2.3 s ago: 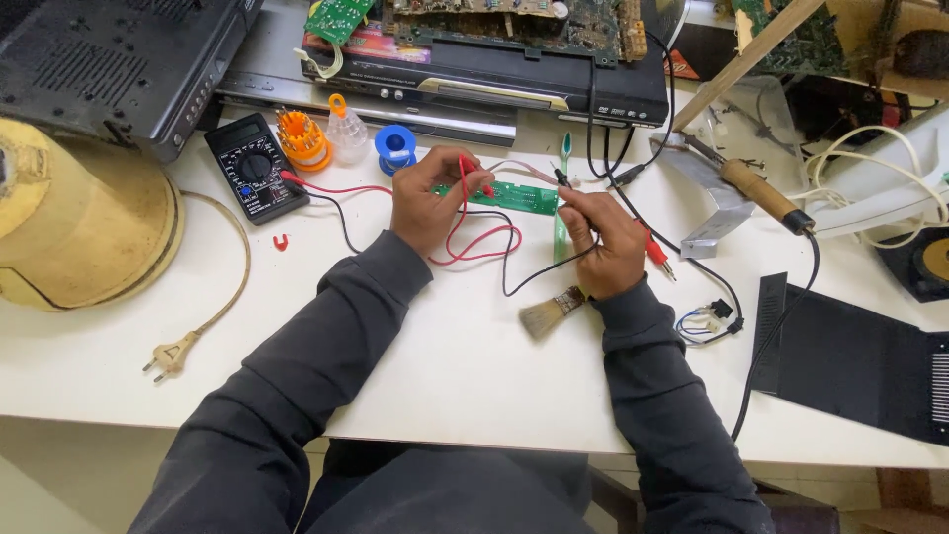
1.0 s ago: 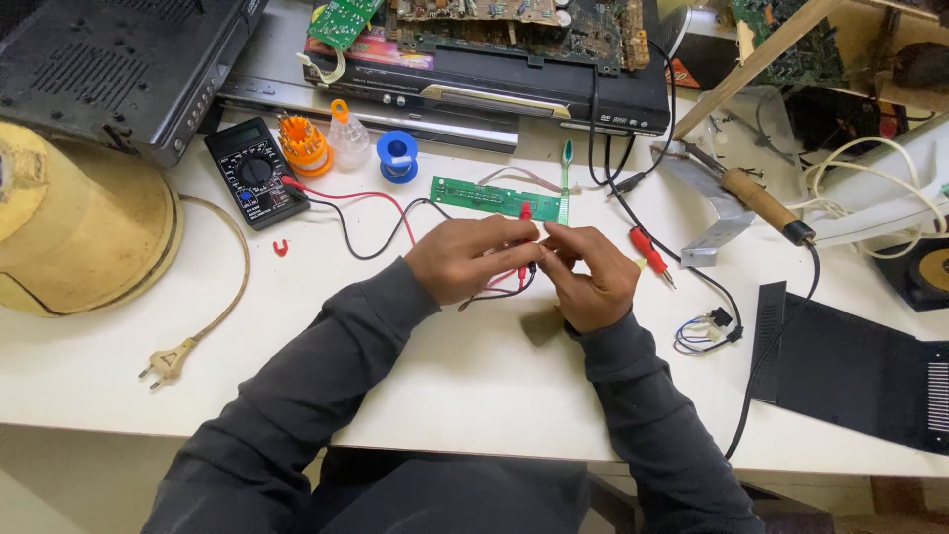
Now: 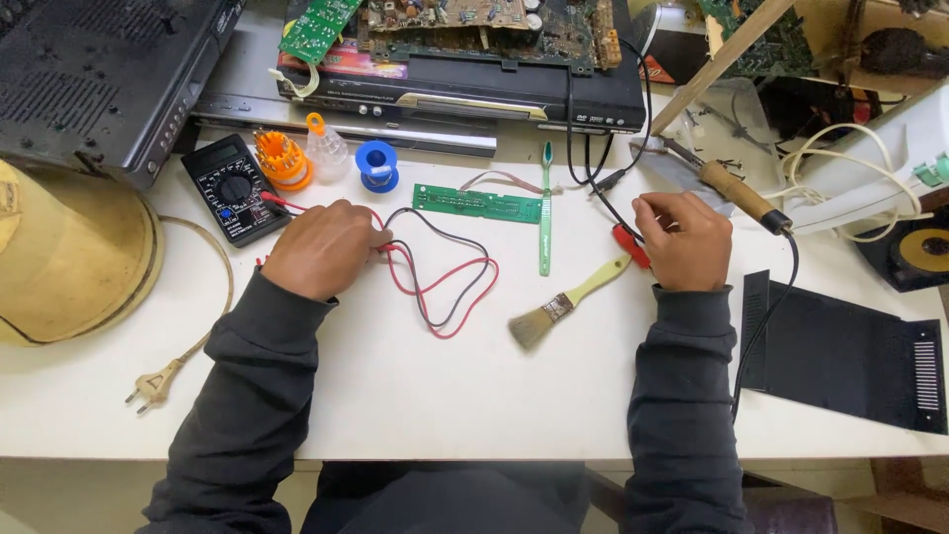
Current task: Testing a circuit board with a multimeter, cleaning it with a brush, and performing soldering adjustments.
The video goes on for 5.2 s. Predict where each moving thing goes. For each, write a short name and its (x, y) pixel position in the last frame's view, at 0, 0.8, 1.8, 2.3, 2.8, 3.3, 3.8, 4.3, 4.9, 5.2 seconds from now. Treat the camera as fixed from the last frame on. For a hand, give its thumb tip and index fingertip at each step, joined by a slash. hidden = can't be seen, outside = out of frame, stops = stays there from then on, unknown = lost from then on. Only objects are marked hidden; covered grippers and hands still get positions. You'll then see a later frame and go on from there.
red multimeter probe: (380, 248) hidden (334, 245) hidden hidden hidden hidden hidden hidden hidden
green toothbrush: (546, 212) (553, 206) (569, 201) (560, 203) (552, 215) (543, 219) stops
paintbrush with pale yellow handle: (569, 300) (569, 300) (569, 300) (569, 300) (569, 300) (558, 295) (533, 219) (554, 212) (597, 212) (594, 211)
left hand: (363, 255)/(383, 243) (441, 219)/(444, 180) (437, 213)/(446, 186) (431, 214)/(443, 173) (432, 204)/(441, 174) (428, 202)/(425, 162) (432, 210)/(430, 172) stops
right hand: (639, 201)/(645, 197) (549, 225)/(563, 206) (580, 210)/(579, 210) (581, 206)/(573, 205) (568, 232)/(575, 204) (562, 308)/(553, 282) (544, 241)/(560, 205) (578, 209)/(585, 198) (608, 213)/(618, 197) (607, 210)/(615, 192)

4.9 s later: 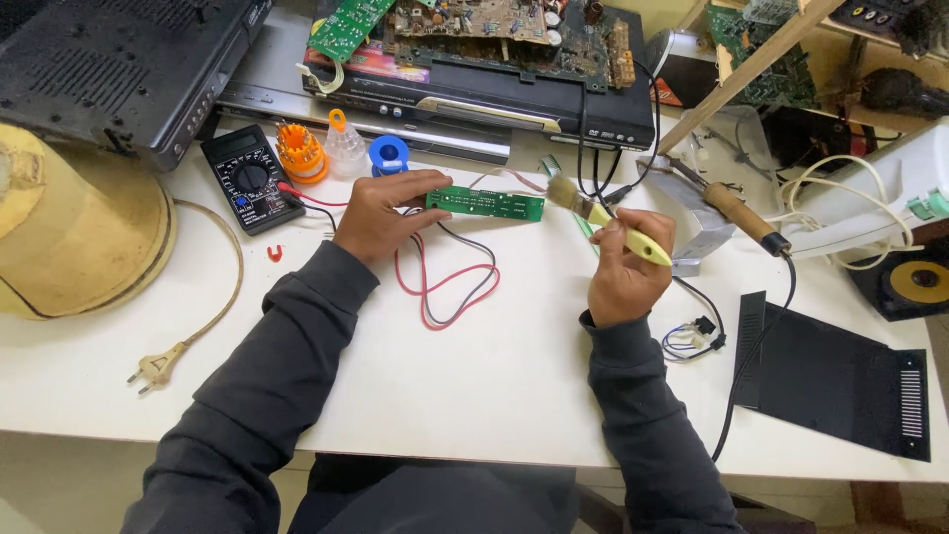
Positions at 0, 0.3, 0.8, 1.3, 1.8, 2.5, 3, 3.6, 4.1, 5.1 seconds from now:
narrow green circuit board: (485, 203) (484, 201) (482, 201) (483, 201) (485, 202) (485, 201) (490, 195) (501, 193) stops
paintbrush with pale yellow handle: (608, 221) (605, 219) (600, 218) (579, 221) (618, 223) (640, 228) (542, 228) (607, 242) (592, 250) (588, 242)
right hand: (618, 222)/(629, 208) (618, 220)/(626, 203) (619, 220)/(629, 198) (595, 220)/(604, 199) (631, 221)/(637, 204) (655, 224)/(659, 207) (562, 235)/(557, 215) (647, 255)/(654, 228) (628, 263)/(635, 237) (627, 262)/(634, 230)

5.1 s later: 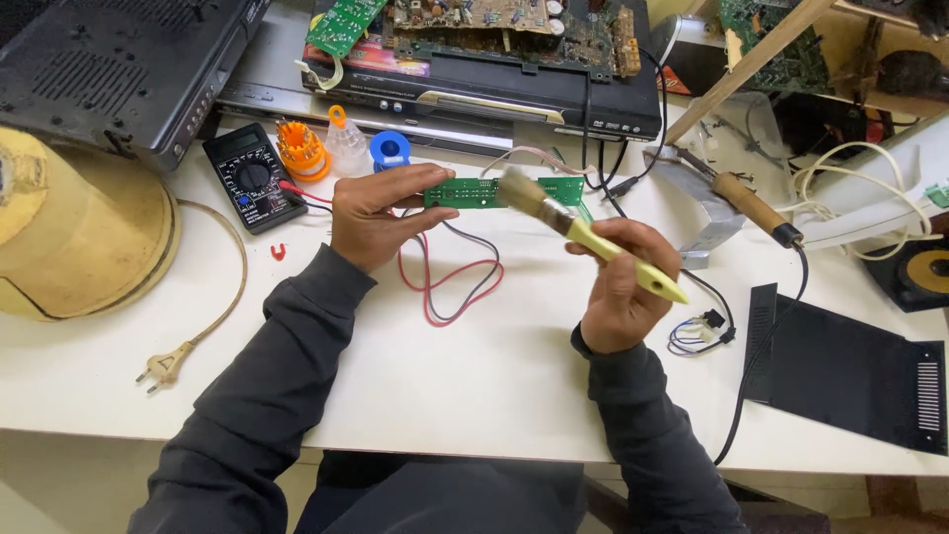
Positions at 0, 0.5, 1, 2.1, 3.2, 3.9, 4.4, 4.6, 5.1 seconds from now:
narrow green circuit board: (500, 191) (503, 195) (508, 204) (499, 192) (488, 181) (478, 166) (484, 172) stops
green toothbrush: (583, 211) (583, 211) (583, 211) (583, 211) (583, 211) (591, 203) (511, 229) (530, 216) (518, 217)
paintbrush with pale yellow handle: (590, 239) (614, 238) (544, 242) (671, 232) (546, 255) stops
left hand: (451, 215)/(443, 174) (452, 217)/(446, 177) (455, 223)/(426, 138) (453, 215)/(414, 133) (441, 204)/(412, 132) (439, 194)/(405, 128) (443, 197)/(413, 134) stops
right hand: (630, 258)/(637, 226) (653, 258)/(662, 231) (590, 251)/(586, 230) (742, 234)/(743, 209) (604, 236)/(615, 215) (624, 233)/(628, 213) (552, 238)/(556, 238) (572, 228)/(575, 226) (562, 237)/(564, 224)

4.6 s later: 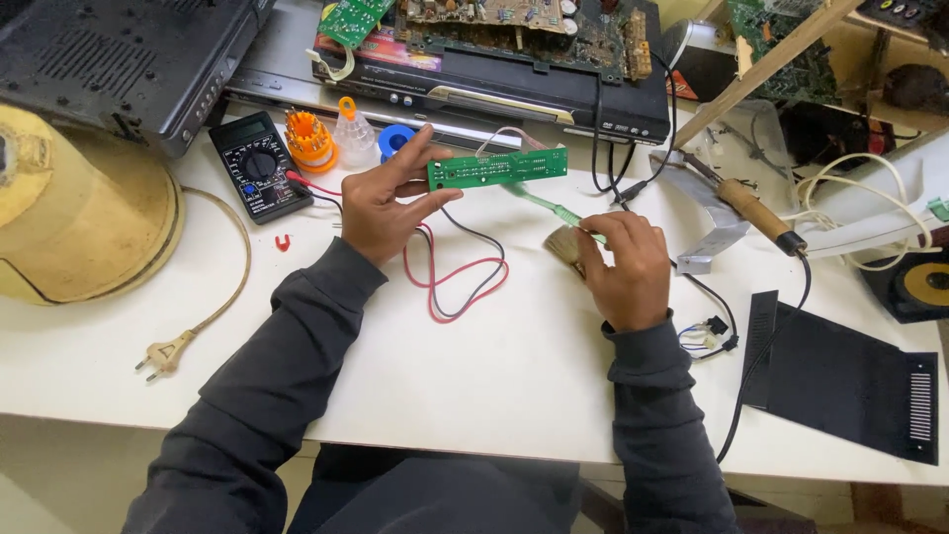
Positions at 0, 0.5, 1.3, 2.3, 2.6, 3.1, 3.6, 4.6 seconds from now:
green toothbrush: (560, 212) (552, 212) (540, 209) (592, 193) (558, 206) (596, 196) (521, 216) (564, 205)
right hand: (581, 228)/(584, 226) (571, 237)/(574, 224) (555, 235)/(557, 210) (607, 222)/(608, 197) (574, 241)/(572, 213) (610, 224)/(609, 202) (540, 244)/(537, 220) (577, 232)/(577, 212)

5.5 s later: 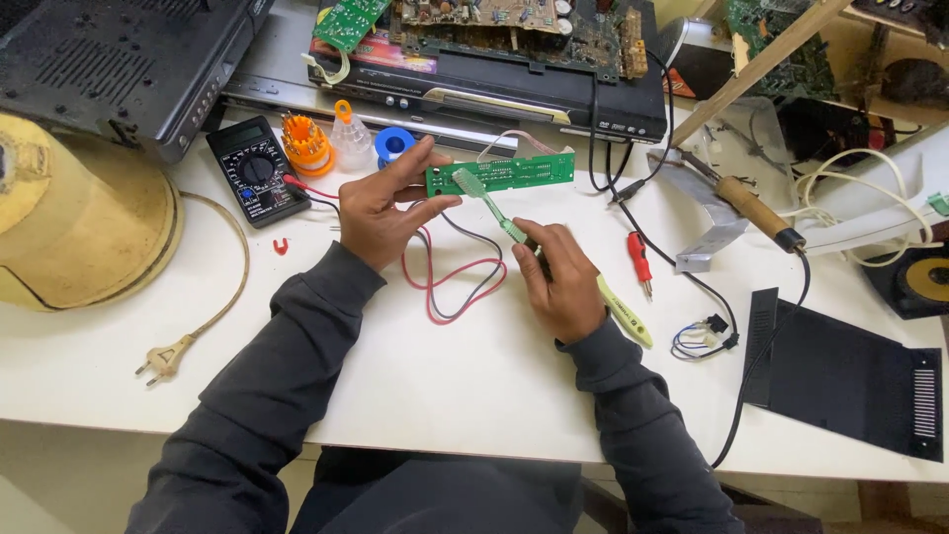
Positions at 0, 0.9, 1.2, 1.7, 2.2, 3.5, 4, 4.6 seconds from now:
green toothbrush: (503, 221) (569, 202) (601, 192) (611, 187) (497, 225) (519, 213) (611, 191) (621, 204)
left hand: (452, 201)/(428, 139) (444, 193)/(411, 129) (445, 192)/(413, 130) (447, 194)/(417, 133) (456, 206)/(437, 144) (453, 206)/(431, 144) (447, 198)/(417, 135) (448, 196)/(425, 133)
right hand: (521, 246)/(517, 219) (582, 224)/(581, 205) (612, 219)/(610, 199) (617, 217)/(618, 197) (513, 252)/(509, 223) (539, 236)/(535, 208) (622, 211)/(623, 191) (627, 222)/(632, 204)

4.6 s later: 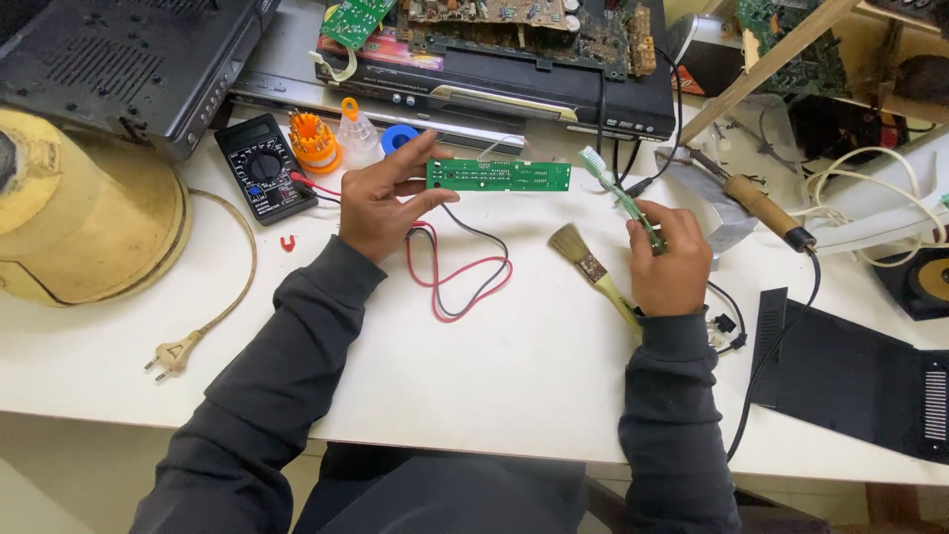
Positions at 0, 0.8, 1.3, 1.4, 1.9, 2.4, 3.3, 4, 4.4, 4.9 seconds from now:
narrow green circuit board: (498, 175) (496, 193) stops
green toothbrush: (626, 202) (606, 217) (601, 219) (601, 219) (603, 222) stops
blue solder spool: (399, 139) (399, 139) (399, 139) (399, 139) (399, 139) (399, 139) (399, 139) (404, 149) (412, 154) (432, 159)
wooden-handled soldering iron: (744, 191) (744, 191) (744, 191) (744, 191) (744, 191) (744, 191) (744, 191) (744, 191) (741, 190) (785, 198)
left hand: (451, 194)/(429, 130) (448, 200)/(458, 157) (449, 204)/(461, 169) (450, 205)/(461, 171) (441, 178)/(456, 173) (376, 156)/(399, 189) (364, 152)/(382, 154) (415, 177)/(416, 136) (415, 174)/(413, 129) (442, 179)/(428, 124)
right hand: (632, 220)/(638, 202) (621, 248)/(614, 221) (605, 235)/(608, 216) (602, 232)/(608, 215) (605, 248)/(594, 254) (683, 254)/(674, 280) (791, 208)/(761, 219) (792, 212)/(826, 216) (773, 208)/(782, 206) (822, 227)/(820, 230)

